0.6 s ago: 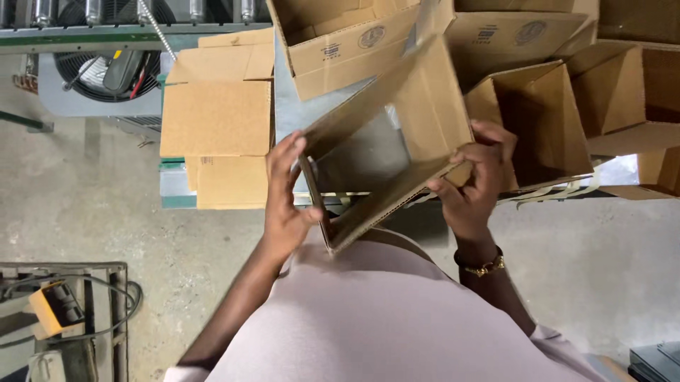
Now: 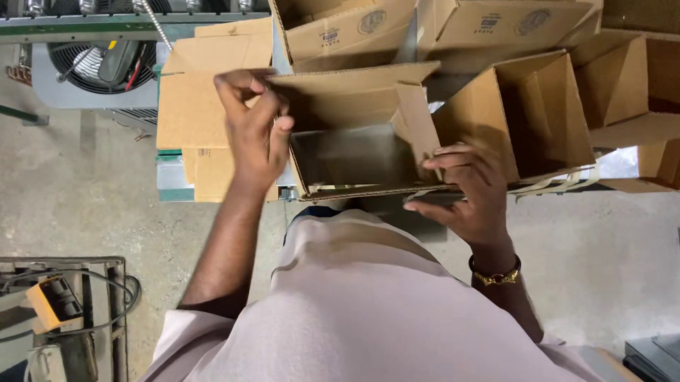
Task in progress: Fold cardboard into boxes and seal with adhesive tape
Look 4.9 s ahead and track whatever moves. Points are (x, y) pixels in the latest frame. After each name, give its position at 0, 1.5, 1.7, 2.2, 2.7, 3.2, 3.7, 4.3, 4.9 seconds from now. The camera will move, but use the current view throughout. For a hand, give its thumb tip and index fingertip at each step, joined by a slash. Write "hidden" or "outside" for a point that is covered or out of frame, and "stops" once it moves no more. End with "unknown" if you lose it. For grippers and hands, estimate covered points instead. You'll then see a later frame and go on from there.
small brown cardboard box: (356, 133) (378, 127) (377, 127) (374, 130) (371, 143) (367, 141) (367, 141) (365, 141) (363, 137)
strip of cream masking tape: hidden (439, 179) (439, 179) (447, 212) (395, 129) (382, 117) (372, 107) (367, 111) (370, 121)
left hand: (294, 123)/(290, 113) (385, 193)/(385, 129) (385, 195)/(387, 130) (384, 195)/(384, 129) (365, 155)/(370, 134) (332, 101)/(321, 77) (316, 80)/(284, 64) (284, 114)/(268, 112) (286, 130)/(282, 136)
right hand: (401, 199)/(434, 181) (459, 201)/(449, 203) (432, 204)/(434, 203) (452, 226)/(454, 230) (419, 137)/(403, 121) (396, 131)/(384, 109) (390, 135)/(378, 105) (422, 112)/(414, 80) (435, 117)/(411, 84)

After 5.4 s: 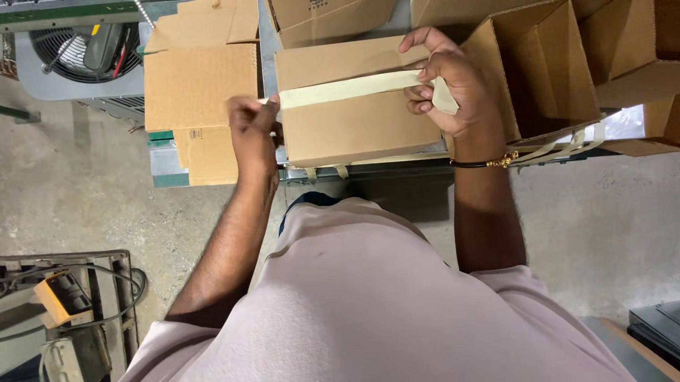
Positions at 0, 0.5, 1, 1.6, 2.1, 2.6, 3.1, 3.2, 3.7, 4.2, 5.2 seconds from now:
strip of cream masking tape: (363, 86) (369, 88) (362, 91) (336, 101) (349, 100) (354, 99) (361, 92) (364, 93) (377, 93) (362, 97) (352, 95)
left hand: (273, 99)/(260, 106) (315, 112)/(317, 105) (308, 110)/(278, 94) (250, 103)/(251, 108) (265, 116)/(268, 121) (280, 118)/(266, 126) (340, 130)/(331, 107) (339, 129)/(331, 107) (336, 131)/(333, 109) (323, 128)/(324, 107) (315, 127)/(278, 82)
right hand: (423, 80)/(403, 47) (433, 81)/(408, 46) (416, 87)/(381, 71) (403, 91)/(371, 84) (415, 83)/(389, 70) (417, 84)/(401, 67) (421, 82)/(406, 64) (427, 87)/(412, 66) (449, 84)/(456, 70) (441, 81)/(449, 74) (432, 101)/(439, 79)

